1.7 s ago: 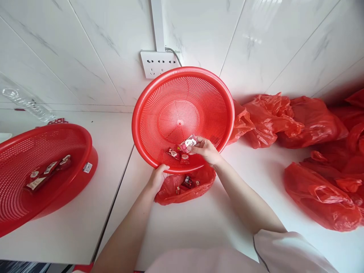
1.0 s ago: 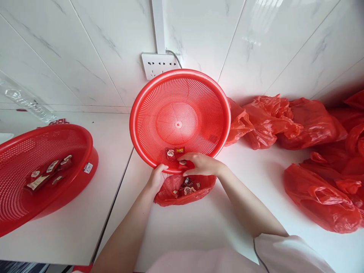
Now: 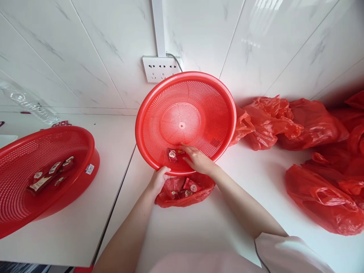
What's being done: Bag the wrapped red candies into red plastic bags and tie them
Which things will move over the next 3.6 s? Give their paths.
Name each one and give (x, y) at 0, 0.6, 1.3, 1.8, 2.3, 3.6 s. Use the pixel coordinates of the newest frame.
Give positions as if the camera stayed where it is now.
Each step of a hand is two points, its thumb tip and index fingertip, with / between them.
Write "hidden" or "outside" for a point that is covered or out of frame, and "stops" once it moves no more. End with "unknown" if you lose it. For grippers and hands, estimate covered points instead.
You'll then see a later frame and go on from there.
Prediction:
red plastic colander basket: (185, 123) (183, 122) (183, 125) (180, 124) (170, 121) (199, 67)
red candy with yellow label: (181, 151) (189, 157) (176, 186) stops
dark red wrapped candy: (172, 155) (172, 155) (179, 160) (185, 154) (189, 177) (189, 177)
right hand: (185, 158)/(179, 148) (187, 156)/(182, 150) (182, 165)/(173, 160) (187, 156)/(182, 151) (191, 172)/(189, 179) (224, 138)/(238, 126)

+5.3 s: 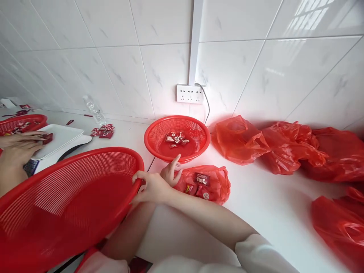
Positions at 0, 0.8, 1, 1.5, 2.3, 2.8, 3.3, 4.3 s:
red plastic colander basket: (65, 209) (96, 155) stops
red plastic bag: (202, 185) (202, 185) (197, 186) (206, 184) (207, 168) (217, 171) (216, 182) (216, 172)
right hand: (131, 202)/(133, 185) (174, 182)/(170, 179) (218, 167)/(222, 157) (243, 155)/(244, 153) (242, 176)/(233, 165) (278, 152)/(268, 149) (224, 151)/(215, 146) (227, 166)/(217, 154)

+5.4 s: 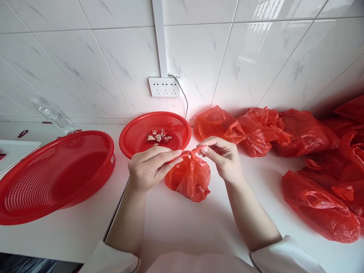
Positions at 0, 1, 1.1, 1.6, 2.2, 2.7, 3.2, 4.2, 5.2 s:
red plastic bag: (189, 176) (199, 184) (201, 186) (253, 168) outside outside outside outside hidden
red plastic bag: (217, 125) (217, 125) (217, 125) (217, 125) (217, 125) (217, 125) (237, 162) (205, 180) (204, 208)
left hand: (175, 160)/(181, 154) (170, 162)/(166, 166) (169, 161)/(169, 161) (169, 159)/(168, 158) (169, 159)/(169, 159) (171, 161)/(171, 161) (194, 167)/(201, 162) (184, 188)/(188, 190) (191, 205)/(192, 212)
right hand: (203, 148)/(201, 148) (231, 155)/(220, 144) (216, 166)/(206, 150) (274, 164)/(261, 153) outside (225, 135)/(230, 120) (262, 149)/(260, 141) (203, 185)/(195, 180) (214, 197)/(210, 199)

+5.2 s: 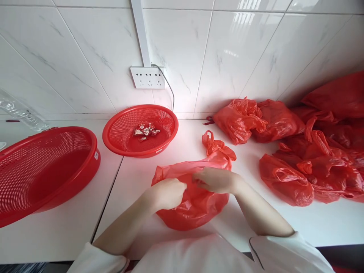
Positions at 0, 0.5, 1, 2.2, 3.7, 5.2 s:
red plastic colander basket: (140, 130) (140, 130) (140, 130) (140, 130) (163, 122) (162, 120)
red plastic bag: (191, 193) (178, 181) (175, 181) (177, 173) (174, 179) (174, 179)
square red and cream snack packet: (138, 132) (138, 132) (138, 132) (138, 132) (138, 132) (174, 134)
left hand: (178, 192)/(180, 199) (169, 187)/(176, 174) (155, 198)/(169, 169) (164, 190)/(170, 160) (161, 164)/(166, 159) (161, 163)/(166, 159)
right hand: (199, 183)/(196, 185) (191, 174)/(180, 177) (193, 180)/(184, 162) (194, 179)/(181, 156) (176, 152)/(175, 153) (180, 141)/(179, 143)

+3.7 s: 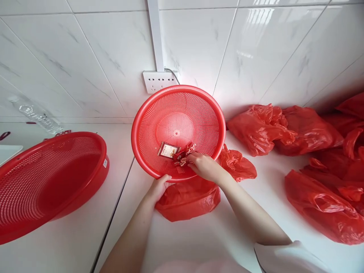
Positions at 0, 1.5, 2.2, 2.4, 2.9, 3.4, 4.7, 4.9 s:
square red and cream snack packet: (168, 151) (191, 148) (196, 147) (195, 147) (187, 151) hidden (195, 190) (195, 190)
right hand: (190, 163)/(189, 164) (197, 154)/(196, 156) (203, 150)/(210, 155) (203, 152)/(208, 156) (195, 160)/(195, 162) unknown

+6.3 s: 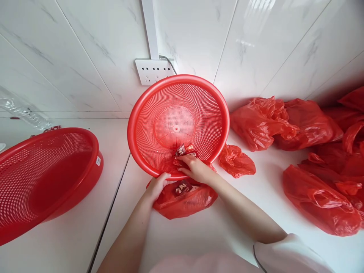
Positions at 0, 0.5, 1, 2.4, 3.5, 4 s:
red and white patterned candy: (180, 162) (185, 155) (184, 157) hidden hidden hidden
small red candy with white label: (190, 149) hidden hidden (189, 159) hidden hidden
right hand: (181, 168)/(176, 158) (188, 155)/(182, 152) (187, 157)/(183, 152) (188, 154)/(184, 155) unknown

